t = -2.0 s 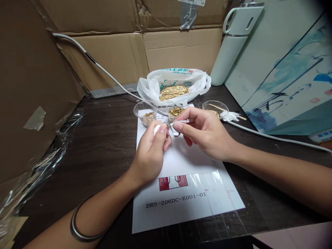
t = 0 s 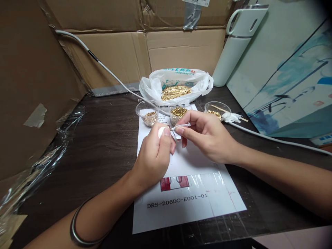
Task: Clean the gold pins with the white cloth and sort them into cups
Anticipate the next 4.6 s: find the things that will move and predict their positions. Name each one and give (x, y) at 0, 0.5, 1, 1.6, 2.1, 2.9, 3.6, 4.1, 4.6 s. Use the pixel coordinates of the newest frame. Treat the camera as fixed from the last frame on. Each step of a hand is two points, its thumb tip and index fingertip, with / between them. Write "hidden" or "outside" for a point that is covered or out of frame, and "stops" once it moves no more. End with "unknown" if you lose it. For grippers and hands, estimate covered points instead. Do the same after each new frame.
left hand: (169, 128)/(171, 143) (166, 129)/(168, 140) (168, 129)/(169, 140) (168, 129)/(169, 139) (169, 130)/(170, 139) (169, 130)/(170, 140) (170, 129)/(171, 140) (163, 128)/(169, 140) (176, 136)/(174, 141)

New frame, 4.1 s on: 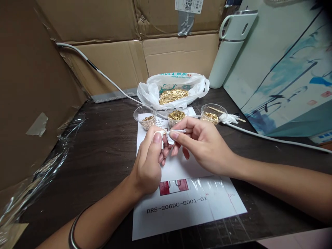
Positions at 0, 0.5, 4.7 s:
thin white stick tool: (178, 131) (179, 131) (215, 134)
left hand: (160, 133)/(166, 144) (173, 140)/(171, 145) (163, 133)/(166, 142)
right hand: (167, 134)/(171, 138) (168, 139)/(172, 136) (201, 141)/(191, 139)

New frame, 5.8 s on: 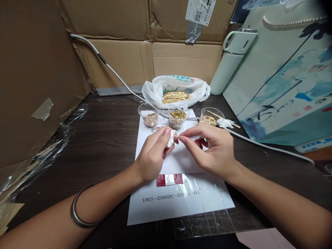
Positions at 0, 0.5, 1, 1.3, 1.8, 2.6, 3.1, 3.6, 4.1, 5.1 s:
white cloth: (171, 139) (171, 138) (173, 139) (177, 138) (178, 138) (175, 134) (175, 134) (171, 137) (177, 138) (171, 139)
small gold pin: (176, 136) (177, 136) (177, 135) (180, 132) (182, 131) (181, 131) (180, 132) (179, 136) (182, 134) (181, 140)
left hand: (169, 128)/(176, 144) (170, 127)/(173, 148) (176, 133)/(179, 145) (180, 130)/(179, 135) (176, 129)/(179, 140) (179, 132)/(183, 132) (181, 138)/(186, 133) (180, 139)/(181, 138) (183, 141)/(186, 140) (180, 137)/(174, 154)

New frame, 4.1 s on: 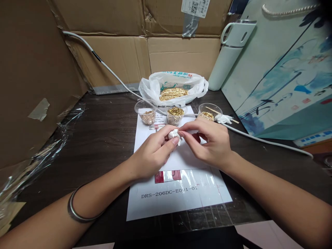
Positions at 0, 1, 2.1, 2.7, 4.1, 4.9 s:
white cloth: (174, 135) (168, 136) (164, 135) (160, 133) (159, 130) (164, 132)
thin white stick tool: hidden hidden hidden hidden (185, 130) (186, 137)
small gold pin: hidden hidden hidden (191, 114) (172, 131) (173, 135)
left hand: (179, 138)/(183, 136) (176, 134)/(171, 151) (175, 131)/(169, 147) (171, 126)/(170, 141) (171, 126)/(167, 138) (175, 128)/(173, 142)
right hand: (182, 133)/(181, 135) (181, 138)/(176, 137) (207, 115)/(204, 117) (198, 117)/(194, 117) (179, 134)/(176, 129) (176, 138)/(173, 136)

